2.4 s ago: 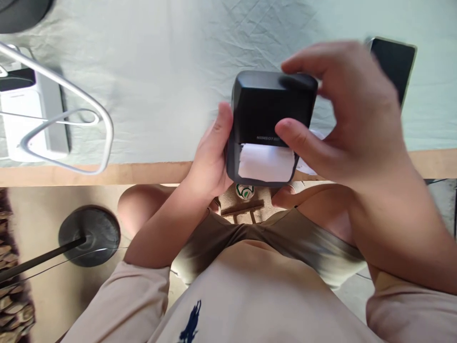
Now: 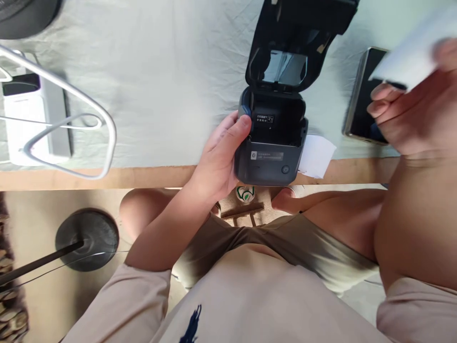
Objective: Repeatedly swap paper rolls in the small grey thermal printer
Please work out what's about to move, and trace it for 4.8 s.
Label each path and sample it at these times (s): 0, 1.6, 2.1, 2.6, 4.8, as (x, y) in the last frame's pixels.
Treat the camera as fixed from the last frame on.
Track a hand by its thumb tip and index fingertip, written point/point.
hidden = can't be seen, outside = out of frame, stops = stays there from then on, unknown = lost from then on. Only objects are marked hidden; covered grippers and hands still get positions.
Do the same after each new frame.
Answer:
small grey thermal printer: (272, 138) (275, 137) (275, 137) (275, 137) (281, 150)
white paper roll: (418, 55) (371, 81) (371, 81) hidden hidden
white paper roll: (316, 155) (350, 119) (364, 112) (364, 96) (283, 156)
left hand: (245, 107)/(257, 103) (251, 111)/(261, 118) (255, 111)/(266, 117) (255, 110)/(264, 117) (281, 171)/(242, 83)
right hand: (419, 53)/(384, 44) (348, 126)/(345, 123) (317, 142)/(368, 55) (313, 132)/(373, 104) (279, 133)/(290, 74)

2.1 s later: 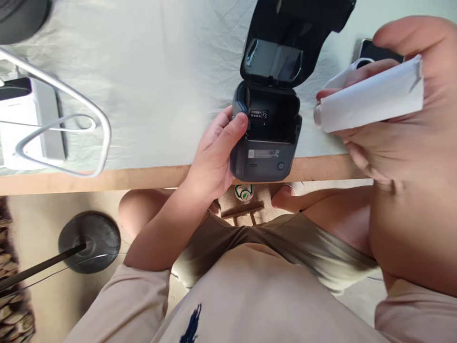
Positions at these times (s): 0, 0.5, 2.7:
small grey thermal printer: (266, 133) (266, 133) (273, 146)
white paper roll: (353, 105) (351, 87) (276, 153)
left hand: (245, 108)/(256, 114) (245, 107)/(255, 113) (273, 168)/(232, 80)
right hand: (308, 137)/(356, 45) (301, 126)/(363, 96) (269, 129)/(279, 68)

